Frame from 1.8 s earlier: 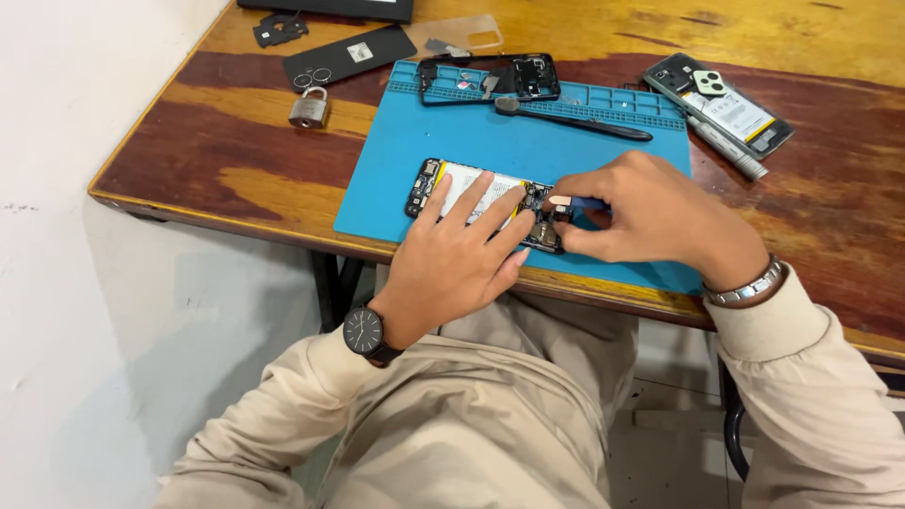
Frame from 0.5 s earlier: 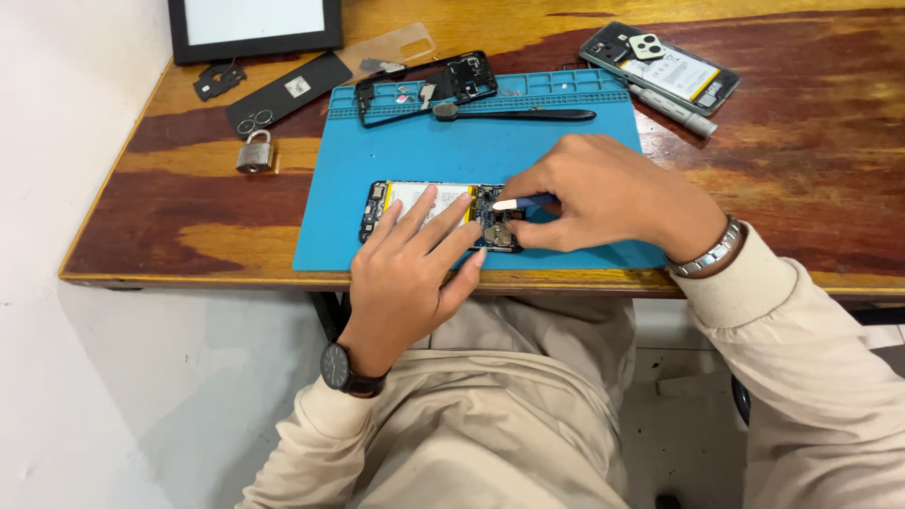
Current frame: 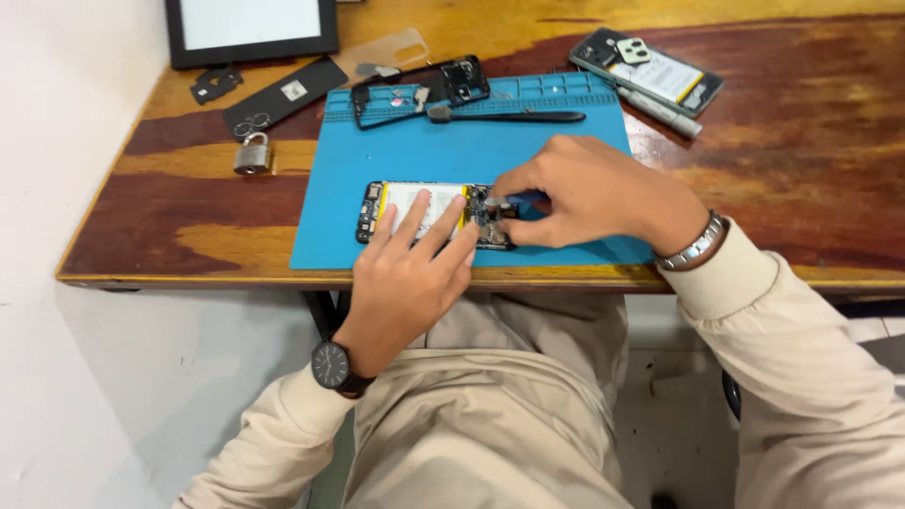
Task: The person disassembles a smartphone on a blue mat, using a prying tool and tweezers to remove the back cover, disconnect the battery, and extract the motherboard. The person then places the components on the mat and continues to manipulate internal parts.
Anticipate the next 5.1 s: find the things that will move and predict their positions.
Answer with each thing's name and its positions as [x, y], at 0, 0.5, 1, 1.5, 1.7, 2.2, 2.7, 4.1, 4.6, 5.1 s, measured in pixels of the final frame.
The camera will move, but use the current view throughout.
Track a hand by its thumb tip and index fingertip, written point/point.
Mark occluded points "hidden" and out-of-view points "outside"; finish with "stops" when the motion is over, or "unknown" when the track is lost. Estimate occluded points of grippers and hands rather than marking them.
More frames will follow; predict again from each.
blue pry tool with metal tip: [518, 199] [524, 196] [527, 196] [529, 206] [530, 203] [517, 209] [503, 136] hidden hidden hidden
left hand: [466, 255]/[470, 228] [479, 255]/[463, 221] [477, 257]/[471, 230] [472, 249]/[473, 219] [475, 254]/[475, 221] [481, 255]/[475, 230] [523, 299]/[474, 235] [528, 290]/[472, 206] stops
right hand: [515, 227]/[497, 205] [516, 228]/[503, 205] [520, 228]/[503, 204] [518, 229]/[490, 200] [510, 228]/[487, 193] [497, 232]/[491, 203] [505, 152]/[493, 139] [503, 138]/[553, 142] [501, 172]/[569, 148] [498, 166]/[561, 151]

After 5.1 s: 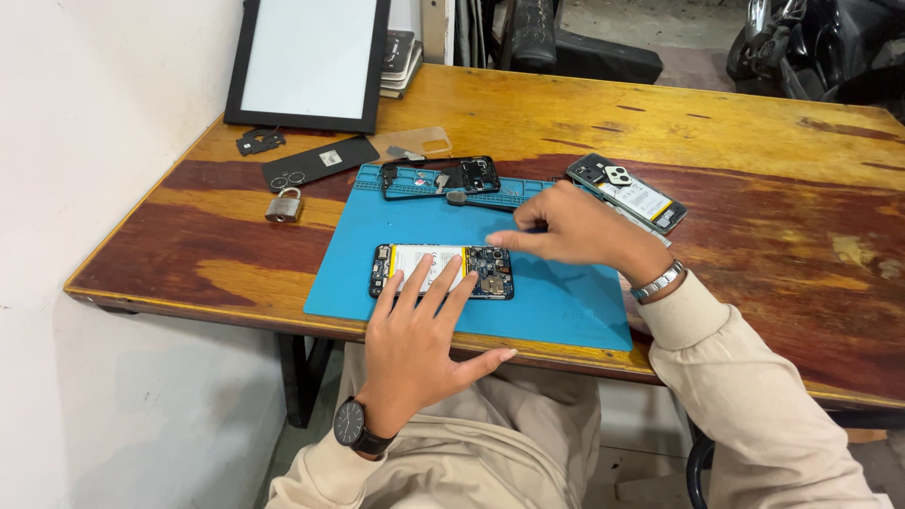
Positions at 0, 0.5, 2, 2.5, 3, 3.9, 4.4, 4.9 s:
left hand: [510, 353]/[469, 276] [511, 351]/[470, 278] [510, 348]/[472, 266] [510, 346]/[470, 276] [511, 347]/[457, 261] [521, 346]/[465, 263] stops
right hand: [495, 244]/[547, 242] [488, 253]/[514, 252] [493, 277]/[475, 272] [490, 277]/[498, 271] [496, 259]/[483, 251] [501, 267]/[478, 260] [499, 258]/[477, 251] [483, 247]/[470, 228]

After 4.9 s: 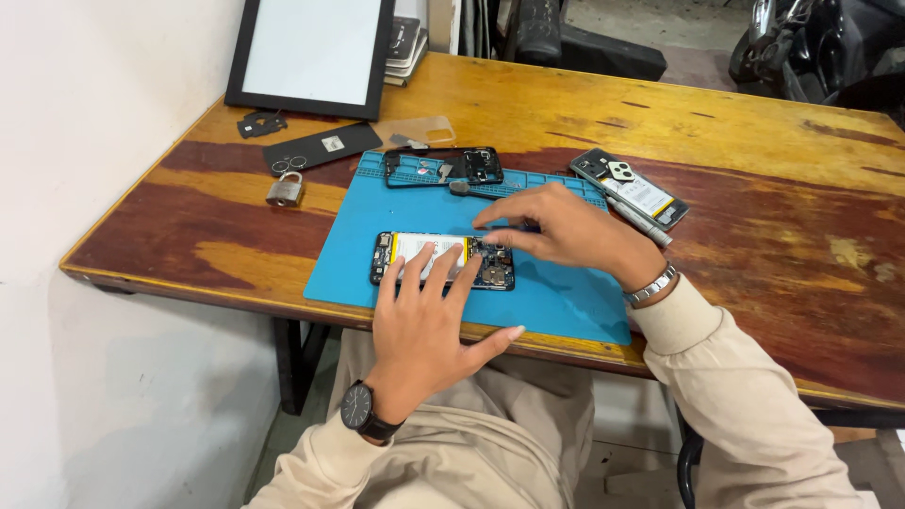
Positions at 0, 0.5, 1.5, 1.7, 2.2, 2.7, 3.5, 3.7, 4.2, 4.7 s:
blue pry tool with metal tip: hidden [513, 235] [513, 242] [518, 236] [525, 236] [531, 236] [526, 225] stops
black cleaning brush: [492, 197] [492, 197] [492, 197] [492, 197] [492, 197] [492, 197] [492, 197] [508, 206] [488, 207] [492, 203]
left hand: [517, 333]/[470, 259] [514, 323]/[470, 265] [514, 326]/[469, 264] [515, 327]/[468, 264] [514, 325]/[474, 266] [516, 327]/[478, 271] [456, 270]/[443, 234] [453, 169]/[442, 157] [447, 160]/[443, 151] [442, 169]/[437, 160]
right hand: [488, 240]/[476, 222] [498, 248]/[481, 237] [504, 255]/[483, 243] [501, 251]/[482, 236] [513, 250]/[538, 240] [510, 264]/[550, 248] [545, 219]/[543, 203] stops

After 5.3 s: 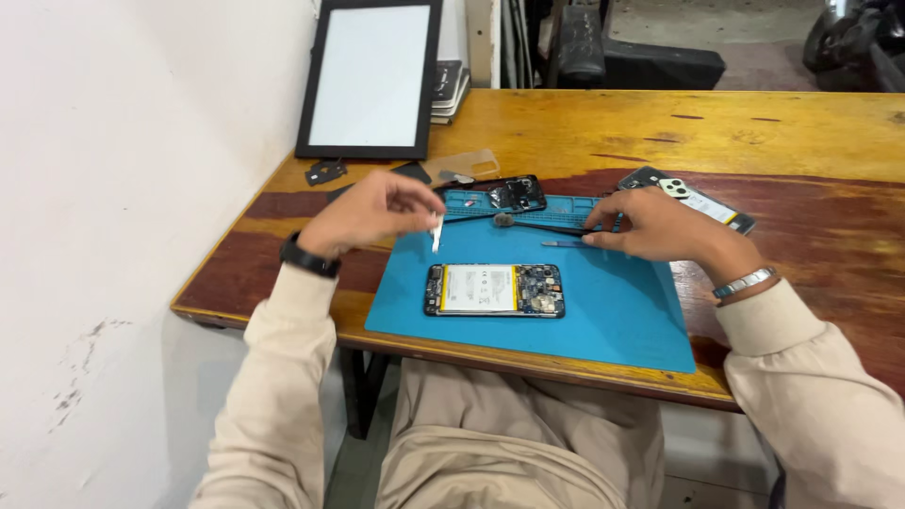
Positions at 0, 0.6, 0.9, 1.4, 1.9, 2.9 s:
small silver metal bracket: [437, 233] [437, 263] [438, 266] stops
black cleaning brush: [560, 229] [569, 224] [569, 226] [566, 226] [564, 226] [498, 256]
left hand: [440, 222]/[449, 211] [435, 251]/[438, 242] [438, 252]/[439, 242] [441, 262]/[444, 252] [444, 259]/[444, 247] [436, 267]/[446, 256]
right hand: [591, 243]/[590, 228] [597, 244]/[599, 227] [594, 245]/[598, 229] [593, 247]/[597, 229] [593, 246]/[598, 228] [527, 253]/[532, 241]

